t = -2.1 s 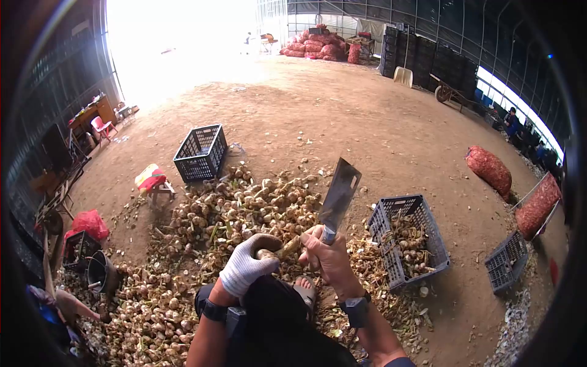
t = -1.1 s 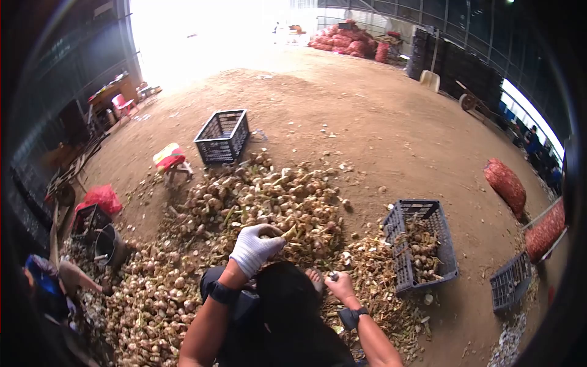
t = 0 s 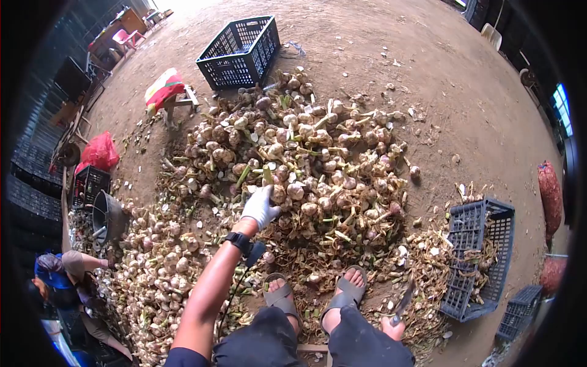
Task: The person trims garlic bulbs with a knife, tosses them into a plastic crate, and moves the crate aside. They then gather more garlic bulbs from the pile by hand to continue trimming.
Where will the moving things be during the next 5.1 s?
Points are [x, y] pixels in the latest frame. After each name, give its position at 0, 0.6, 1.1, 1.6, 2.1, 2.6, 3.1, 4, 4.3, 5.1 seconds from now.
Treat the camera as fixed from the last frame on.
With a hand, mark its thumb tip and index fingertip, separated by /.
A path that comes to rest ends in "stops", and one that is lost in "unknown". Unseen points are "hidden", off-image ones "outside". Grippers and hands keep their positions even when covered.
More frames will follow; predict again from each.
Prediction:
steel cleaver: [404, 303] [395, 292] [363, 365] outside [427, 323] outside [384, 358] [513, 342] outside [412, 303]
garlic bulb: [276, 194] [265, 200] outside outside outside outside outside outside outside [188, 360]
left hand: [278, 207]/[271, 186] [259, 200]/[267, 192] outside outside outside outside outside outside outside [216, 365]/[207, 359]
right hand: [384, 316]/[386, 322] [372, 309]/[376, 318] outside outside [411, 335]/[423, 339] outside [415, 345]/[417, 350] outside outside [394, 314]/[394, 321]

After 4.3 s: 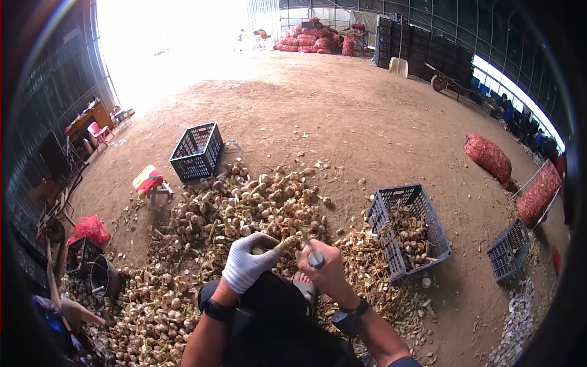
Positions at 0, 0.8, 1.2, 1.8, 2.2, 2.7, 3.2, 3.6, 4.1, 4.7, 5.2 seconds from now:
steel cleaver: [309, 246] [326, 255] [333, 251] [336, 273] [320, 269] [310, 220] [300, 202] [304, 235] [271, 266] [294, 252] [291, 254]
garlic bulb: [263, 251] [189, 257] hidden hidden hidden hidden hidden hidden hidden hidden hidden
garlic bulb: hidden hidden hidden [248, 254] [253, 261] [242, 235] [260, 234] [270, 236] [277, 239] [274, 243] [273, 242]
left hand: [278, 251]/[275, 247] [202, 258]/[198, 253] [167, 300]/[160, 298] [251, 259]/[244, 250] [255, 264]/[250, 258] [244, 244]/[249, 223] [259, 245]/[266, 214] [282, 254]/[274, 227] [287, 256]/[285, 229] [289, 262]/[283, 232] [288, 261]/[279, 229]
right hand: [297, 260]/[305, 258] [318, 267]/[321, 272] [325, 267]/[326, 272] [328, 288]/[331, 293] [312, 283]/[313, 288] [297, 247]/[299, 252] [276, 233]/[282, 247] [289, 246]/[298, 249] [303, 257]/[304, 255] [308, 257]/[321, 258] [305, 249]/[313, 253]

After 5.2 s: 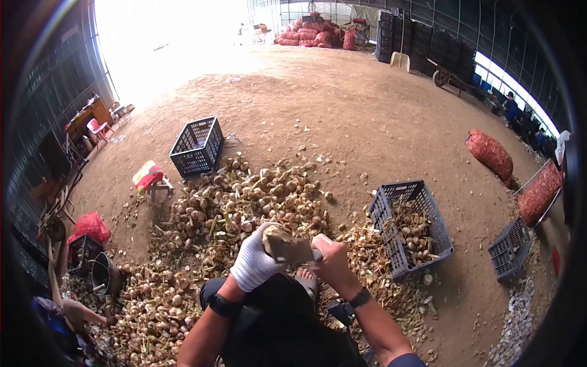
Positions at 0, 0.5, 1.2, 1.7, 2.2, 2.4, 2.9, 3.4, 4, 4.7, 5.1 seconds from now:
steel cleaver: [293, 251] [320, 209] [329, 209] [308, 251] [325, 241] [334, 240] [317, 252] [342, 265] [328, 259] [261, 237] [242, 278]
garlic bulb: [275, 239] [279, 235] [270, 231] [264, 236] [190, 246] [130, 297] hidden hidden hidden hidden hidden
garlic bulb: hidden hidden hidden hidden hidden hidden hidden [262, 252] [257, 239] [223, 228] [249, 246]
left hand: [292, 260]/[281, 227] [299, 253]/[293, 218] [284, 237]/[273, 215] [277, 238]/[272, 229] [195, 236]/[198, 237] [125, 295]/[128, 291] [217, 262]/[216, 258] [265, 256]/[255, 251] [256, 238]/[260, 236] [238, 243]/[232, 223] [236, 230]/[253, 228]
right hand: [308, 247]/[316, 251] [300, 242]/[298, 247] [301, 236]/[305, 245] [303, 259]/[308, 263] [320, 255]/[326, 262] [331, 265]/[337, 270] [313, 268]/[313, 268] [334, 282]/[337, 286] [320, 274]/[324, 279] [275, 247]/[284, 244] [270, 266]/[278, 263]

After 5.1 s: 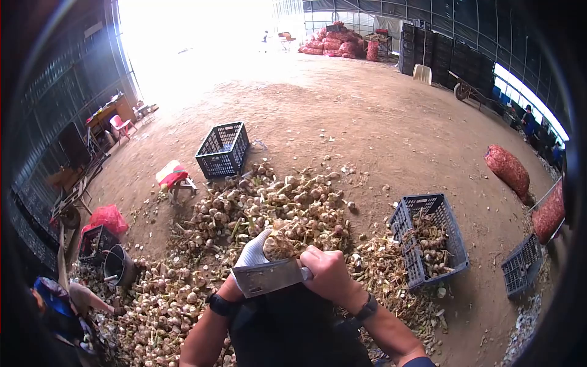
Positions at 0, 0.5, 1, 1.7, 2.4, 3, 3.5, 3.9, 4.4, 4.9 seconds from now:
steel cleaver: [271, 277] [302, 239] [340, 208] [323, 246] [370, 255] [337, 264] [340, 265] [337, 265] [338, 247] [321, 203]
garlic bulb: [280, 246] [282, 246] [291, 231] [286, 241] [135, 301] hidden hidden hidden hidden hidden
garlic bulb: [293, 287] [293, 287] [293, 287] [293, 287] [293, 287] [293, 287] [293, 287] [298, 286] [283, 252] [307, 231]
left hand: [269, 230]/[285, 229] [296, 262]/[291, 235] [307, 236]/[306, 215] [298, 241]/[292, 229] [122, 299]/[130, 290] [257, 284]/[251, 277] [284, 284]/[285, 275] [296, 291]/[297, 287] [279, 249]/[285, 249] [301, 226]/[303, 224]
right hand: [299, 267]/[307, 264] [318, 246]/[323, 247] [320, 239]/[319, 244] [314, 256]/[323, 253] [361, 276]/[362, 282] [331, 278]/[333, 280] [333, 278]/[333, 279] [331, 277]/[332, 280] [329, 262]/[329, 264] [307, 238]/[315, 235]

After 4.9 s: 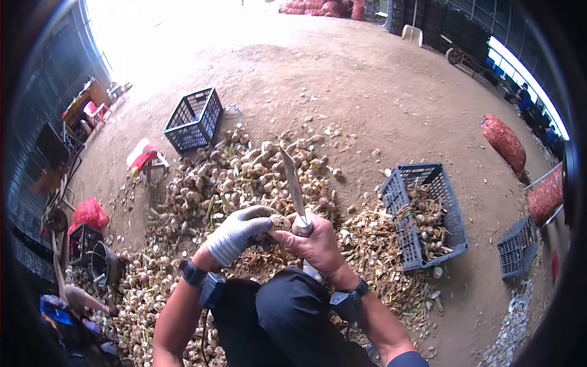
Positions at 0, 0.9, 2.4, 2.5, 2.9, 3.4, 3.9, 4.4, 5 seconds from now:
steel cleaver: [294, 188] [448, 258] [358, 302] [357, 300] [376, 274] [360, 300] [404, 244] [445, 243] [450, 252]
garlic bulb: [278, 225] [411, 283] [378, 280] [375, 277] [368, 280] [372, 276] [375, 267] [376, 275] [369, 270]
left hand: [268, 221]/[274, 214] [400, 307]/[423, 268] [376, 309]/[384, 274] [375, 307]/[379, 275] [380, 296]/[379, 278] [369, 300]/[374, 271] [396, 290]/[395, 265] [393, 296]/[395, 262] [385, 273]/[380, 265]
right hand: [278, 237]/[289, 230] [409, 288]/[406, 279] [376, 296]/[389, 295] [378, 291]/[389, 292] [381, 285]/[395, 282] [374, 293]/[388, 293] [383, 272]/[364, 272] [398, 276]/[394, 278] [406, 275]/[406, 283]

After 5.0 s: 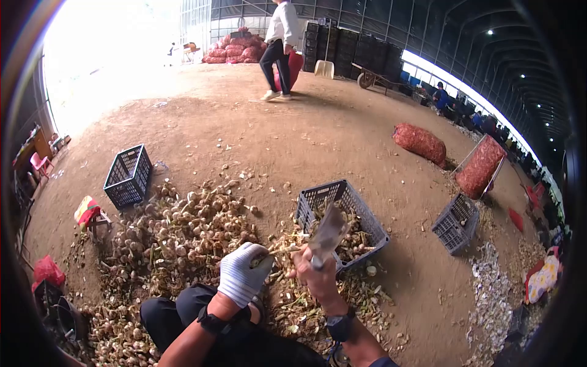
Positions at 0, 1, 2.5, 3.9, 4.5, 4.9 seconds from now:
steel cleaver: [327, 235] [298, 261] hidden hidden hidden hidden
left hand: [272, 259]/[266, 253] [266, 258]/[269, 260] [132, 340]/[129, 341] [124, 354]/[117, 347] [170, 352]/[170, 345] [176, 355]/[166, 345]
right hand: [292, 259]/[298, 267] [287, 273]/[293, 278] [268, 314]/[271, 311] [293, 336]/[295, 334] stops

